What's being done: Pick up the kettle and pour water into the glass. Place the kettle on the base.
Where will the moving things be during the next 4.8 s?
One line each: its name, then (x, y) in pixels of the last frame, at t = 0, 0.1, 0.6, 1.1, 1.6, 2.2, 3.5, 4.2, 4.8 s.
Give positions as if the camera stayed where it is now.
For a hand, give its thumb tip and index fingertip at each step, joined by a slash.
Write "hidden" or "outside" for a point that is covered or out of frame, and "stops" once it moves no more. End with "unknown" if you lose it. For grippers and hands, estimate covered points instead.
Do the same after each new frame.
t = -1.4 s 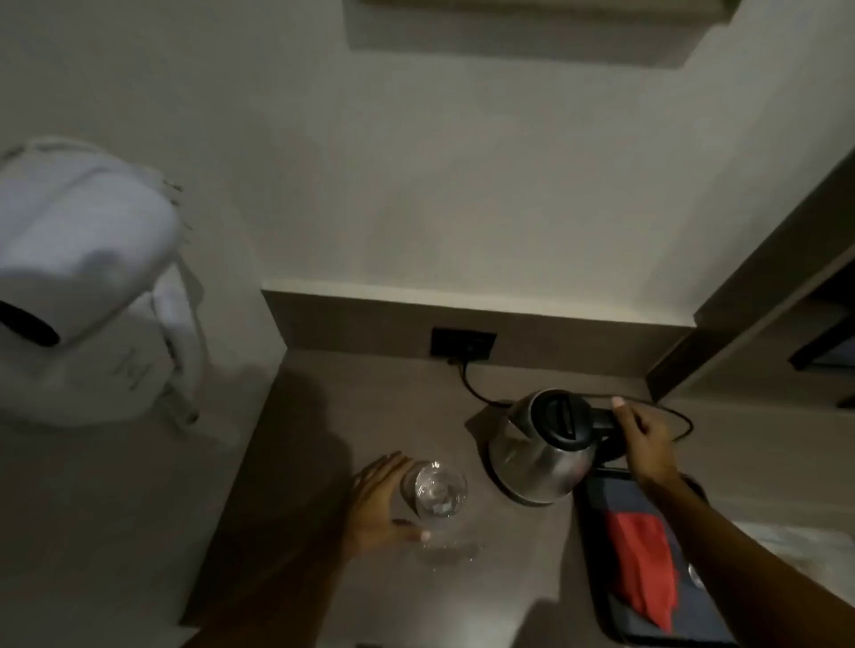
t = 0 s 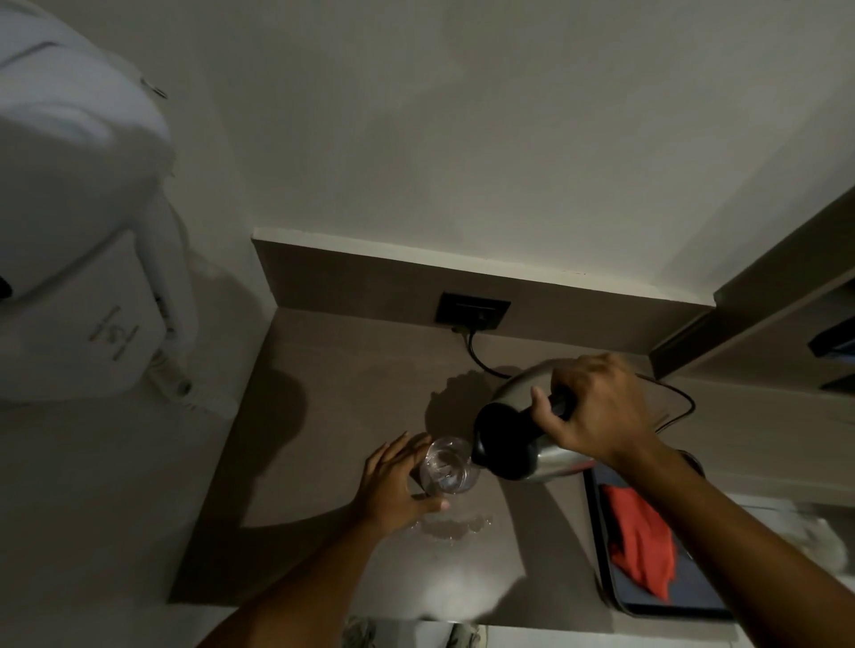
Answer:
steel electric kettle with black lid and handle: (537, 428) (537, 429) (550, 431) (564, 429) (580, 428) (590, 425) (550, 435) (563, 420) (566, 418)
right hand: (537, 385)/(566, 404) (533, 387)/(565, 408) (532, 379)/(571, 405) (530, 363)/(580, 387) (540, 356)/(595, 381) (541, 343)/(596, 366) (599, 370)/(591, 400) (653, 391)/(629, 403) (673, 415)/(669, 408)

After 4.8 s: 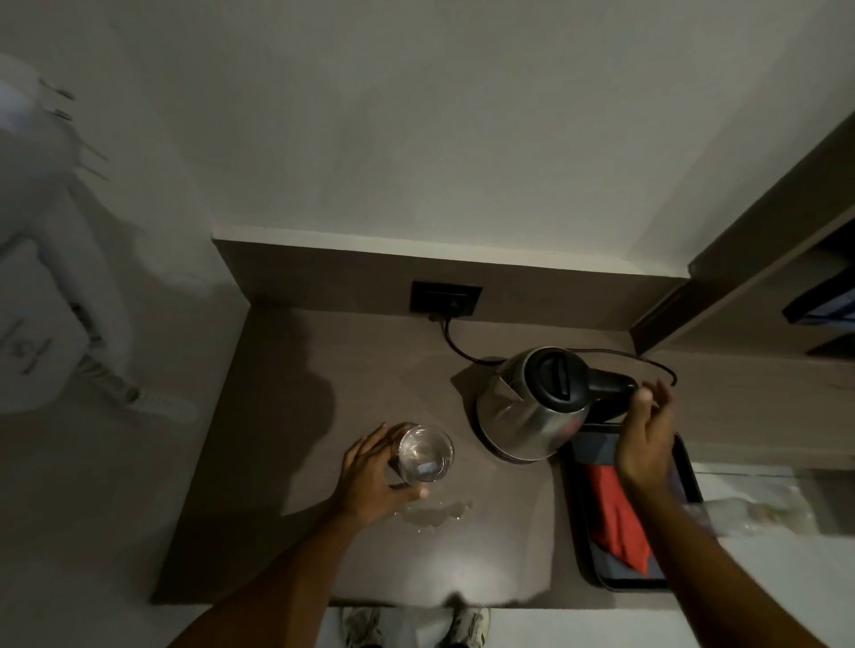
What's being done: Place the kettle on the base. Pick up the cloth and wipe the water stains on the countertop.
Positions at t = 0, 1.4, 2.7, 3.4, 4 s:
red cloth: (617, 520) (490, 483) (494, 505) (360, 513) (470, 506)
left hand: (429, 493)/(410, 429) (344, 518)/(334, 459) (315, 513)/(328, 460) stops
right hand: (641, 392)/(640, 384) (473, 529)/(496, 484) (485, 557)/(500, 511) (345, 559)/(362, 510) (451, 550)/(475, 504)

